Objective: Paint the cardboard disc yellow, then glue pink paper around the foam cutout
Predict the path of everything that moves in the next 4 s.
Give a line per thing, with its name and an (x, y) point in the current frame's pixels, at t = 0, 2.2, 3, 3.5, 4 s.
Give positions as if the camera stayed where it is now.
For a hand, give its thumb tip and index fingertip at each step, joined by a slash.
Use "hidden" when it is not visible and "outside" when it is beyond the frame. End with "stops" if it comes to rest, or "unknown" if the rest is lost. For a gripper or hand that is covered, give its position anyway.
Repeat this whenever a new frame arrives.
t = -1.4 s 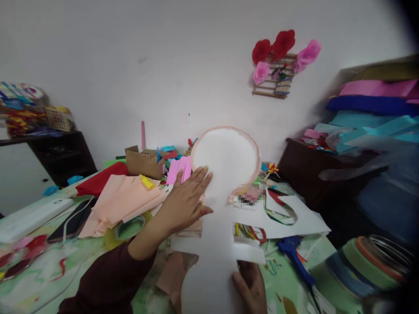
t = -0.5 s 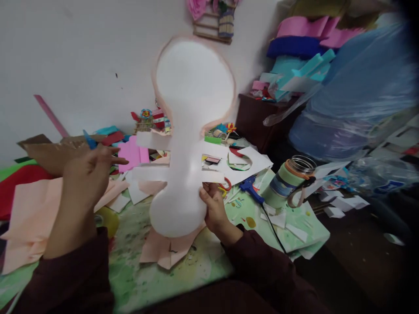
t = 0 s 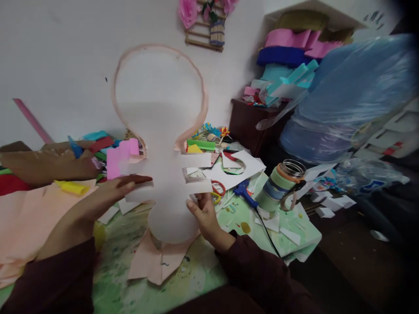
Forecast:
white guitar-shaped foam cutout with pink paper edging: (165, 140) (141, 144) (172, 133) (181, 132) (198, 132)
blue hot glue gun: (244, 192) (251, 197) (237, 193) (231, 202) (234, 197)
left hand: (142, 181)/(148, 180) (165, 194)/(163, 187) (187, 196)/(181, 186) unknown
right hand: (187, 202)/(193, 182) (238, 200)/(245, 187) (217, 198)/(226, 190) (213, 207)/(230, 193) (215, 199)/(225, 198)

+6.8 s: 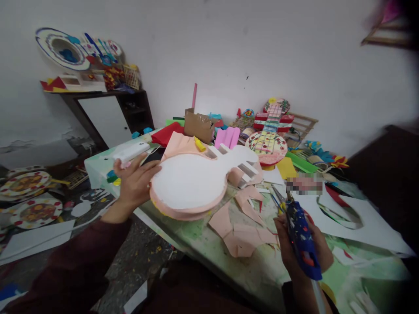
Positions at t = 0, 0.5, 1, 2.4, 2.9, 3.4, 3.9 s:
white guitar-shaped foam cutout with pink paper edging: (200, 179) (216, 181) (214, 182) (214, 180) (219, 181) (218, 178) (222, 181)
blue hot glue gun: (300, 237) (287, 233) (273, 228) (249, 201) (254, 199) (257, 204) (258, 206)
left hand: (156, 175)/(161, 170) (180, 202)/(191, 199) (181, 200)/(192, 195) (206, 155)/(206, 155) (226, 172)/(228, 175) (216, 157)/(211, 166) (211, 204)/(224, 178)
right hand: (273, 220)/(289, 216) (268, 222)/(275, 218) (257, 220)/(263, 217) (235, 202)/(237, 206) (243, 200)/(240, 206) (245, 207)/(242, 210) (247, 208)/(246, 211)

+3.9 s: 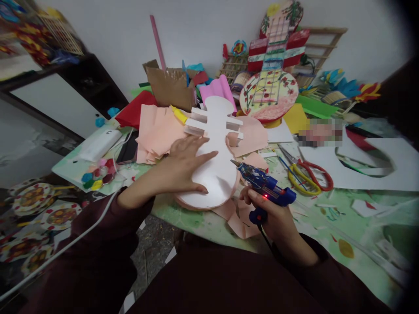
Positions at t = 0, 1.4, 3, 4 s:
white guitar-shaped foam cutout with pink paper edging: (213, 159) (207, 156) (207, 154) (205, 160)
blue hot glue gun: (264, 186) (269, 179) hidden (256, 168)
left hand: (205, 191)/(216, 154) (202, 201)/(199, 211) (232, 206)/(232, 185) (177, 141)/(178, 146)
right hand: (249, 191)/(248, 194) (260, 180)/(257, 189) unknown

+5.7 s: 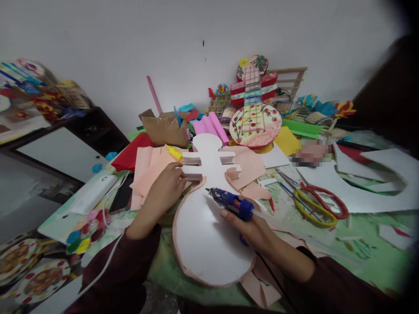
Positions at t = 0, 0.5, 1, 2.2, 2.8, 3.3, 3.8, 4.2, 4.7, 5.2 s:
white guitar-shaped foam cutout with pink paper edging: (211, 214) (209, 212) (212, 215) (222, 210) (234, 214) (234, 214) (234, 214) (234, 214) (241, 219) (229, 207)
blue hot glue gun: hidden (240, 211) (272, 235) (311, 259) (302, 236) (297, 244) (310, 243) (296, 241) (339, 213) (279, 243)
small red paper scrap: hidden hidden hidden hidden (228, 244) (262, 255) (258, 244) (264, 246) hidden hidden
left hand: (183, 175)/(186, 178) (193, 181)/(191, 191) (196, 178)/(190, 189) (200, 206)/(188, 189) (222, 236)/(224, 243) (261, 256)/(265, 265) (253, 242)/(260, 248) (264, 248)/(271, 251) (215, 222)/(221, 215) (219, 231)/(218, 226)

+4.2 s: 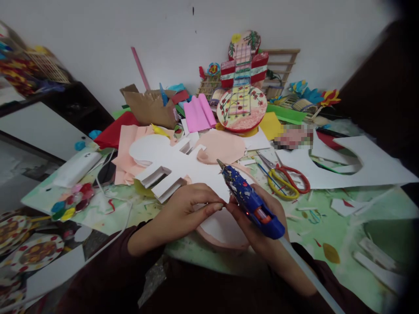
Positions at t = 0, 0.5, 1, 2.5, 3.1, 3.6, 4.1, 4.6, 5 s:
white guitar-shaped foam cutout with pink paper edging: (200, 174) (209, 185) (203, 178) stops
blue hot glue gun: (251, 201) (294, 182) (239, 205) (226, 201) (223, 200) (216, 194) (214, 195) (215, 198) (215, 202)
left hand: (223, 206)/(230, 209) (188, 189)/(195, 184) (193, 199)/(194, 195) (185, 201)/(196, 201) (181, 202)/(192, 200) (183, 201)/(189, 201) stops
right hand: (229, 205)/(234, 204) (283, 190)/(288, 191) (222, 209)/(239, 217) (213, 205)/(227, 216) (207, 205)/(223, 214) (200, 198)/(214, 210) (198, 197)/(214, 212) (200, 201)/(217, 218) (200, 206)/(216, 222)

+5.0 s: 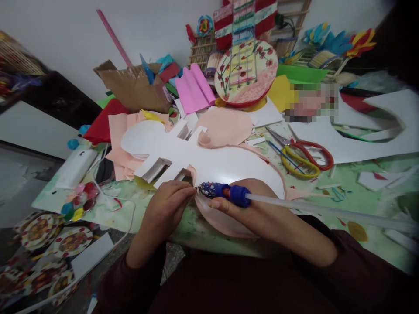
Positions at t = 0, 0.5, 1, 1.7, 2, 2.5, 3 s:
blue hot glue gun: (225, 193) (240, 189) (241, 188) (241, 186) (241, 191) (240, 206) (232, 202)
left hand: (190, 194)/(196, 193) (194, 194)/(198, 190) (195, 195)/(198, 189) (186, 206)/(198, 192) (192, 213)/(200, 200) (196, 213)/(200, 200) (195, 211)/(201, 204)
right hand: (208, 200)/(228, 213) (225, 193)/(237, 207) (227, 192)/(237, 207) (227, 190)/(241, 204) (229, 197)/(247, 210) (227, 213)/(245, 226) (214, 212)/(237, 223)

